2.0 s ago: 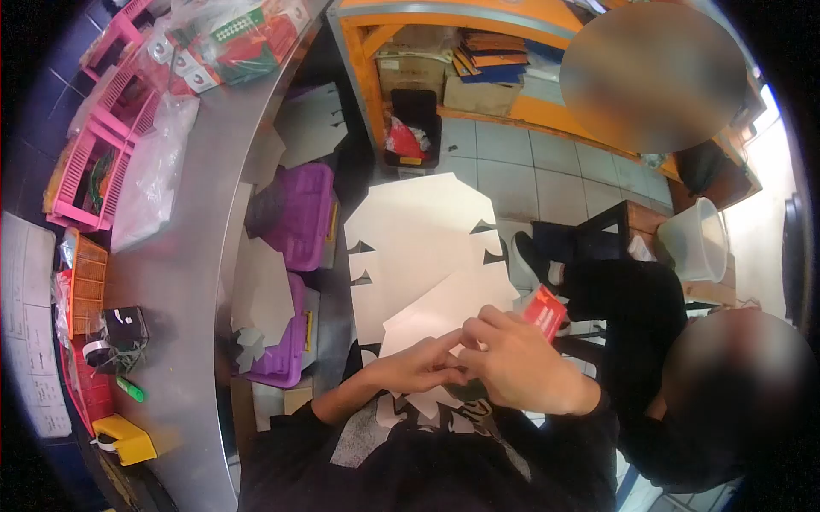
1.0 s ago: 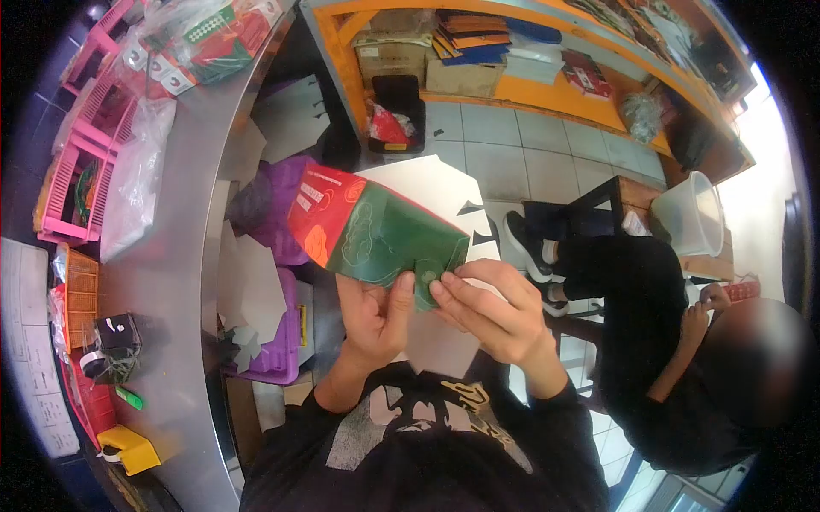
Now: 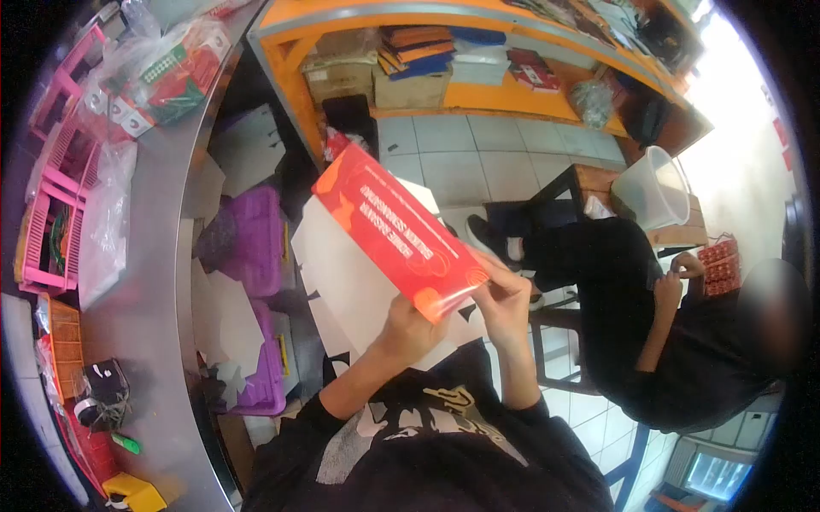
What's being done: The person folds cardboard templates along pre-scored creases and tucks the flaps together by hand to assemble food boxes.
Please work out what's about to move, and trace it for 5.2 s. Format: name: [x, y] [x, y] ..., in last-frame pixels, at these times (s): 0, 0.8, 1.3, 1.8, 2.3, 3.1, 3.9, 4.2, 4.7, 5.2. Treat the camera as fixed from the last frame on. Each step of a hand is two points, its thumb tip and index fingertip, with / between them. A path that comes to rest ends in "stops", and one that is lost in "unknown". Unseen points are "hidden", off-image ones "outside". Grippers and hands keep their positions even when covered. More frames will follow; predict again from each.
red and green cardboard food box: [397, 239] [488, 248] [491, 268] [404, 293] [229, 315] [217, 302] [229, 293] stops
red and green cardboard food box: [352, 288] [352, 288] [352, 288] [352, 288] [352, 288] [385, 268] [398, 266] [414, 269] [395, 232] [414, 257]
left hand: [452, 295]/[457, 277] [459, 215]/[443, 175] [444, 227]/[437, 203] [331, 285]/[317, 244] [180, 355]/[193, 337] [175, 347]/[184, 341] [453, 272]/[441, 263] [421, 253]/[419, 249] [389, 264]/[396, 251] [418, 284]/[422, 264]
right hand: [450, 292]/[461, 245] [550, 285]/[532, 248] [550, 282]/[537, 258] [457, 269]/[444, 239] [496, 241]/[500, 211] [460, 302]/[478, 279] [472, 313]/[466, 293] [512, 333]/[533, 293] [438, 341]/[454, 308] [457, 329]/[471, 302]

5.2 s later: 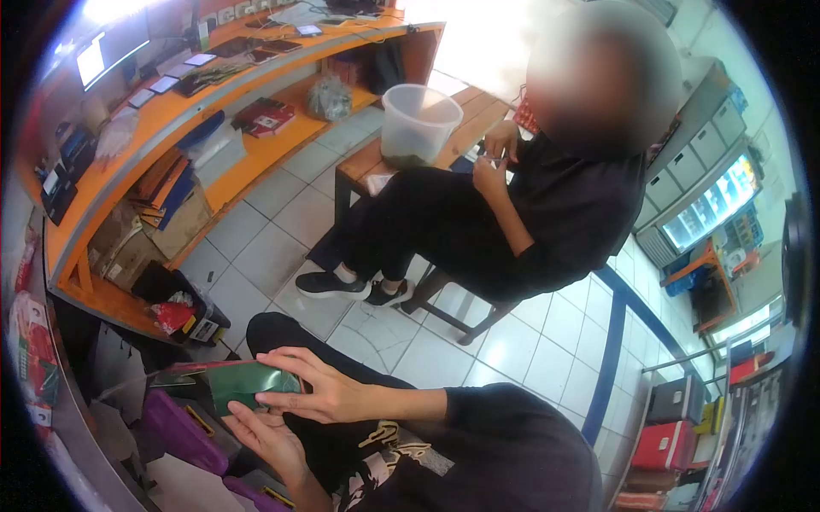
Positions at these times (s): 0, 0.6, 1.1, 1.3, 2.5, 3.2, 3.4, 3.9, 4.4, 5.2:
red and green cardboard food box: [224, 384] [249, 376] [293, 421] [254, 408] [203, 415] [232, 426] [239, 430] [135, 406] [118, 421] [205, 415]
left hand: [233, 404]/[232, 384] [342, 451]/[337, 437] [365, 465]/[353, 445] [289, 451]/[261, 433] [261, 429]/[252, 414] [259, 418]/[275, 411] [263, 415]/[269, 401] [169, 404]/[148, 388] [163, 403]/[148, 386] [276, 372]/[262, 362]
right hand: [287, 409]/[261, 392] [310, 432]/[290, 419] [367, 463]/[349, 463] [351, 475]/[295, 450] [239, 405]/[222, 395] [233, 398]/[225, 391] [253, 401]/[233, 402] [217, 420]/[200, 402] [196, 411]/[166, 403] [253, 382]/[234, 354]

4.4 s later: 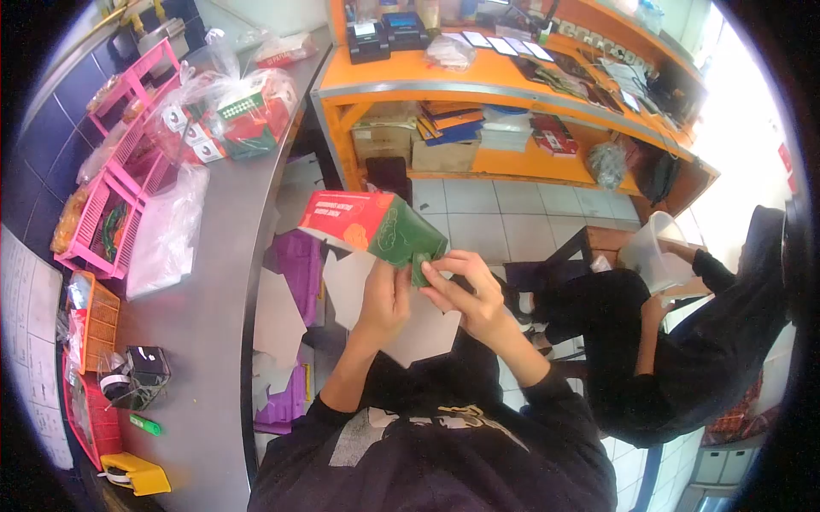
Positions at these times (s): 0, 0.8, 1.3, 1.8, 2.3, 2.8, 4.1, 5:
red and green cardboard food box: [277, 320] [277, 320] [277, 320] [277, 320] [277, 320] [277, 320] [364, 278] [527, 254]
red and green cardboard food box: [382, 243] [417, 299] [440, 325] [428, 310] [433, 307] [426, 315] [442, 329] [442, 329]
left hand: [407, 266]/[409, 245] [476, 323]/[473, 308] [412, 303]/[406, 291] [394, 289]/[399, 289] [395, 290]/[400, 294] [390, 289]/[396, 299] [329, 312]/[307, 297] [457, 323]/[470, 314]
right hand: [427, 294]/[426, 271] [470, 315]/[469, 286] [477, 315]/[475, 302] [454, 303]/[459, 286] [463, 286]/[463, 286] [461, 285]/[458, 290] [527, 276]/[534, 246] [599, 247]/[581, 185]

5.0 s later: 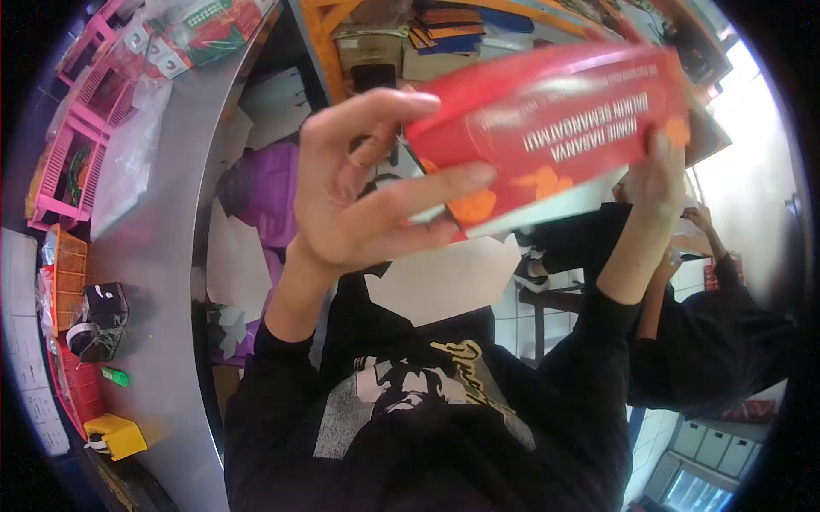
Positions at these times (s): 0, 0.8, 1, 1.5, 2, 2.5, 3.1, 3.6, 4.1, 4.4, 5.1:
red and green cardboard food box: [545, 134] [464, 292] [449, 292] [444, 257] [433, 235] [434, 226] [436, 224] [447, 228] stops
red and green cardboard food box: [442, 271] [434, 225] [436, 212] [413, 186] [408, 180] [404, 176] [403, 175] [413, 175] stops
left hand: [455, 200]/[479, 172] [386, 263]/[390, 227] [385, 253]/[403, 220] [369, 231]/[382, 198] [364, 224]/[380, 190] [362, 227]/[377, 190] [375, 237]/[378, 194] [393, 237]/[365, 190] [391, 233]/[372, 189] [390, 230]/[365, 186] [389, 233]/[372, 186]
right hand: [653, 116]/[618, 48] [506, 268]/[513, 254] [489, 257]/[493, 246] [476, 214]/[482, 204] [482, 222]/[504, 196] [387, 250]/[386, 237] [396, 256]/[419, 235] [398, 252]/[399, 238] stops

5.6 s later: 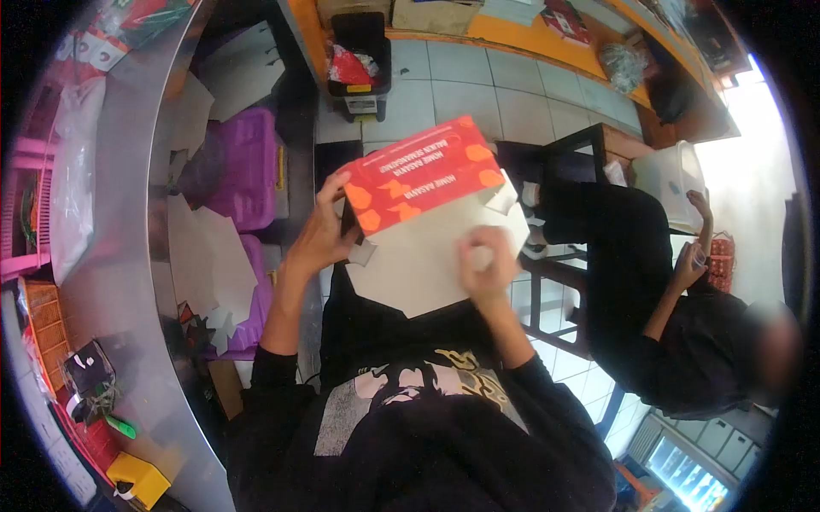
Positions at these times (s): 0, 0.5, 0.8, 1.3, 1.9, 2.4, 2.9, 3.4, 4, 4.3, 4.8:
red and green cardboard food box: [432, 218] [426, 223] [425, 232] [431, 235] [427, 237] [424, 233] [430, 235] [425, 237] [434, 229] [423, 232] [138, 337]
red and green cardboard food box: [416, 161] [419, 165] [422, 182] [426, 192] [427, 198] [425, 194] [431, 198] [429, 204] [437, 203] [427, 203] [50, 370]
left hand: [364, 225]/[347, 174] [381, 250]/[344, 174] [386, 250]/[349, 178] [384, 256]/[376, 204] [377, 255]/[378, 204] [374, 250]/[355, 195] [376, 240]/[360, 190] [374, 241]/[354, 197] [343, 194]/[343, 176] [363, 189]/[373, 181] unknown
right hand: [457, 241]/[471, 230] [481, 210]/[480, 174] [484, 213]/[487, 191] [496, 224]/[484, 169] [491, 239]/[489, 189] [485, 221]/[490, 203] [487, 221]/[492, 206] [487, 220]/[491, 216] [523, 190]/[508, 174] [494, 191]/[477, 182] unknown

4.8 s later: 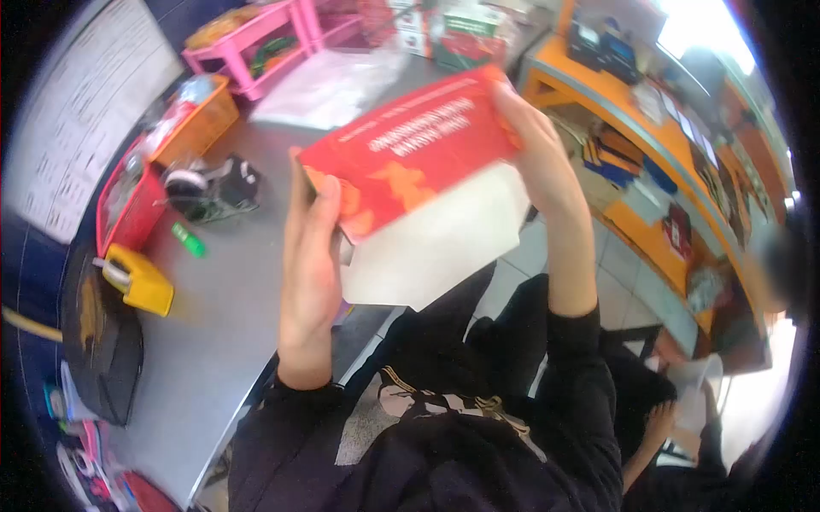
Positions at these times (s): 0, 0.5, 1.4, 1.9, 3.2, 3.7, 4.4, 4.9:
red and green cardboard food box: [429, 202] [281, 211] [248, 186] [260, 196] [263, 189] [263, 189] [263, 189] [236, 162]
red and green cardboard food box: [410, 143] [236, 168] [213, 155] [221, 161] [221, 148] stops
red and green cardboard food box: hidden hidden hidden hidden [350, 208] [325, 224] [503, 300] [293, 226]
left hand: [330, 175]/[323, 139] [190, 204]/[211, 198] [174, 188]/[190, 182] [187, 191]/[206, 181] [324, 213]/[296, 228] [290, 231]/[274, 235] [453, 360]/[460, 321] [192, 229]/[184, 197]
right hand: [501, 87]/[473, 91] [259, 113]/[273, 132] [239, 110]/[258, 126] [247, 113]/[264, 122] [524, 308]/[529, 302] [528, 307]/[541, 293] [554, 248]/[563, 220] [295, 147]/[291, 131]

